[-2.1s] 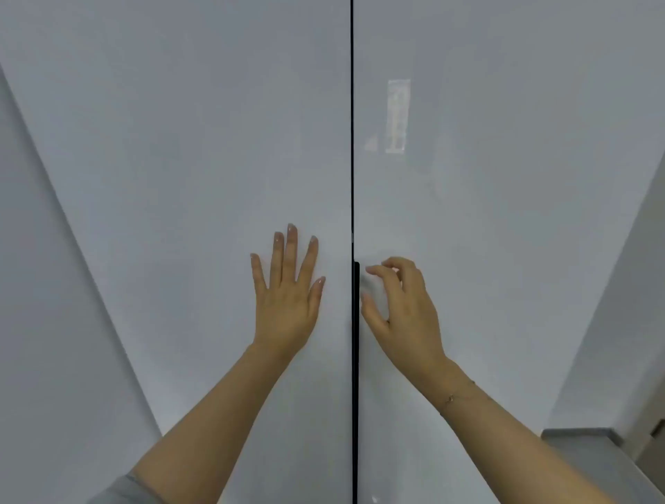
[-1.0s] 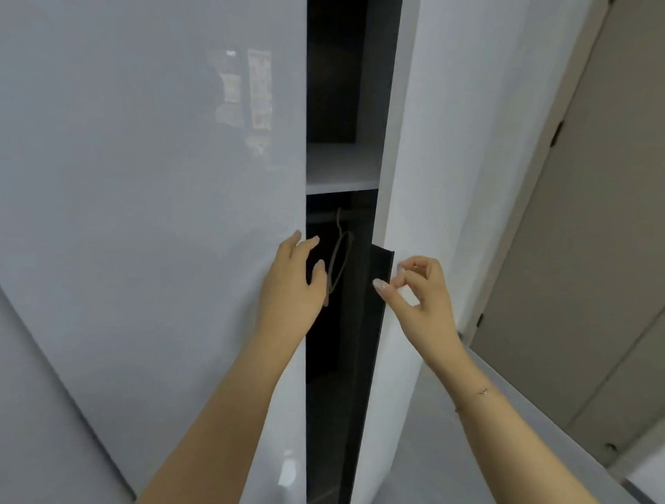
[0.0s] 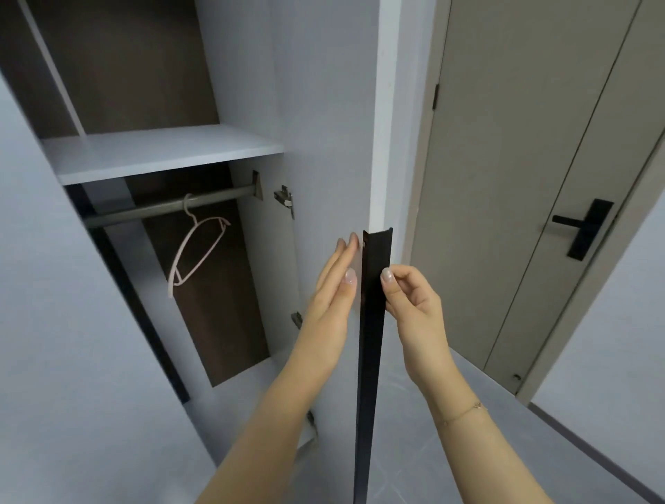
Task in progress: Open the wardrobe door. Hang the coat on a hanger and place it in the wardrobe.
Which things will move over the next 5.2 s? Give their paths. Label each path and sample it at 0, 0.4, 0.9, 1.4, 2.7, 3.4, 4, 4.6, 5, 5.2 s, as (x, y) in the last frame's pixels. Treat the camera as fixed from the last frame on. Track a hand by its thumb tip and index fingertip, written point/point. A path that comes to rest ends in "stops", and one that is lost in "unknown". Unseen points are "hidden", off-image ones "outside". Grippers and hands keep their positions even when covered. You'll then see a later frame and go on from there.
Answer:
white wardrobe door with black handle: (338, 213) (364, 230) (355, 261) (355, 261) hidden hidden hidden hidden hidden hidden
plain white wardrobe door: (68, 343) (68, 343) (68, 343) (68, 343) outside outside outside outside outside outside
left hand: (358, 268)/(361, 234) (411, 290)/(417, 267) (287, 328)/(289, 308) (63, 377)/(59, 349) (34, 335)/outside outside outside unknown
right hand: (382, 273)/(373, 276) (435, 288)/(436, 259) (368, 329)/(353, 310) (159, 341)/(155, 323) (85, 288)/(60, 298) outside outside unknown

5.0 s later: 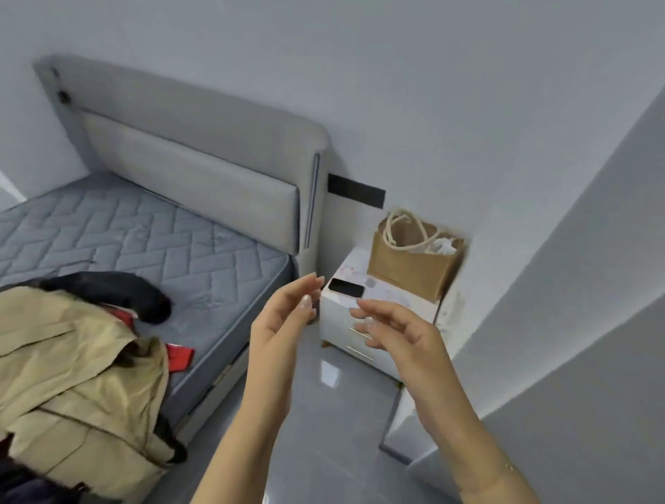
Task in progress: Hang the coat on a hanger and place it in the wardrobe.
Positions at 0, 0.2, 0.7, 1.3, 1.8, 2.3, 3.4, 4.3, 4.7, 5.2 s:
khaki coat with black sleeves: (78, 374) (78, 374) (78, 374) (78, 374) (78, 374) (77, 359) (122, 357) (128, 370) (115, 358) (100, 334)
left hand: (310, 303)/(321, 279) (178, 322)/(184, 296) outside outside outside outside (84, 297)/(85, 292) (30, 342)/(24, 349) (8, 303)/(14, 306) outside/(16, 267)
right hand: (366, 322)/(355, 302) (239, 332)/(223, 315) (35, 323)/(16, 321) outside (20, 323)/(14, 322) (38, 322)/(31, 321) (153, 270)/(151, 277) (112, 306)/(105, 302) (118, 298)/(114, 294) (80, 268)/(69, 243)

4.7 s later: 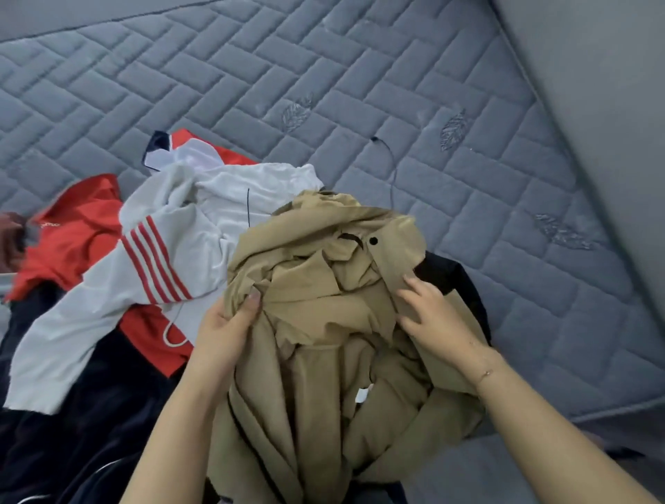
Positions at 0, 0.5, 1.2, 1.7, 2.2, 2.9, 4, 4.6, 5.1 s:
khaki coat with black sleeves: (332, 348) (350, 412) outside outside hidden hidden hidden hidden hidden
left hand: (259, 285)/(266, 280) outside unknown
right hand: (396, 314)/(391, 288) outside/(512, 459) unknown

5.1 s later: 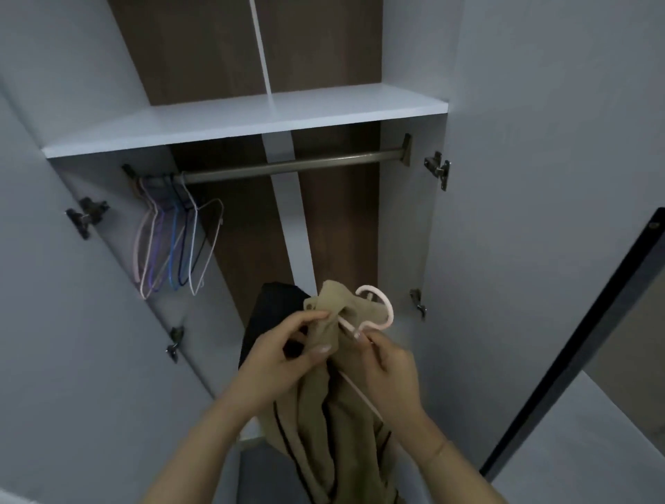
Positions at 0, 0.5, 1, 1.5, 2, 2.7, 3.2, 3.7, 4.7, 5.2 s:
khaki coat with black sleeves: (322, 400) (316, 386) (266, 376) (223, 375) (218, 392) (199, 367) (244, 342) (216, 355) (285, 336) (278, 311)
pink plastic hanger: (359, 348) (346, 305) (255, 232) (171, 241) (153, 237) (141, 257) (148, 239) (203, 252) (273, 258) (255, 221)
left hand: (328, 346)/(333, 316) (315, 278)/(312, 268) (226, 231)/(234, 228) (139, 248)/(158, 243) (123, 241)/(142, 237) (107, 256)/(127, 251) (106, 240)/(127, 233) (181, 244)/(192, 239) (251, 258)/(243, 255) (235, 231)/(228, 230)
right hand: (357, 339)/(348, 345) (342, 282)/(342, 303) (351, 350)/(369, 310) (291, 321)/(286, 335) (286, 336)/(283, 315) (267, 312)/(268, 320) (349, 293)/(363, 286) (253, 339)/(254, 316) (329, 186)/(332, 209) (320, 231)/(307, 211)

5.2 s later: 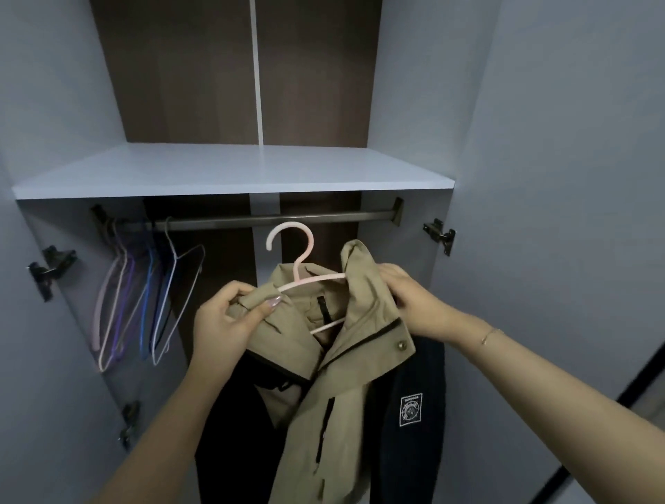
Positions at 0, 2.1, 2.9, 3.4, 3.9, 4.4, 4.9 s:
khaki coat with black sleeves: (327, 395) (276, 132) (263, 195) (263, 197) (269, 235) (265, 247) (270, 246)
pink plastic hanger: (304, 291) (266, 70) (256, 141) (256, 130) (245, 141) stops
right hand: (364, 300)/(349, 279) (303, 52)/(304, 57) (286, 141)/(295, 143) (265, 115)/(272, 129) (269, 161)/(269, 150) (288, 310)/(284, 289) (279, 363)/(302, 314)

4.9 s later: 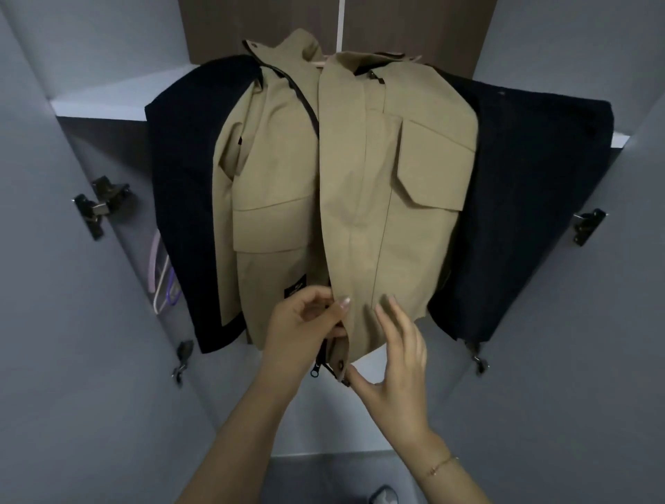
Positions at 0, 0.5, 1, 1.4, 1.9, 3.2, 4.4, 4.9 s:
khaki coat with black sleeves: (348, 208) (349, 221) (347, 215) (353, 210) (346, 200) (344, 246) (342, 244) (341, 241)
left hand: (345, 302)/(347, 305) (372, 297)/(373, 288) (365, 333)/(355, 314) (346, 329)/(349, 317) (338, 330)/(335, 331) (323, 364)/(323, 347) (342, 394)/(323, 356) (340, 400)/(333, 385)
right hand: (341, 355)/(376, 300) (405, 335)/(403, 364) (403, 339)/(379, 342) (377, 340)/(355, 339) (414, 318)/(403, 323) (366, 394)/(358, 366) (367, 395)/(381, 422) (362, 401)/(352, 420)

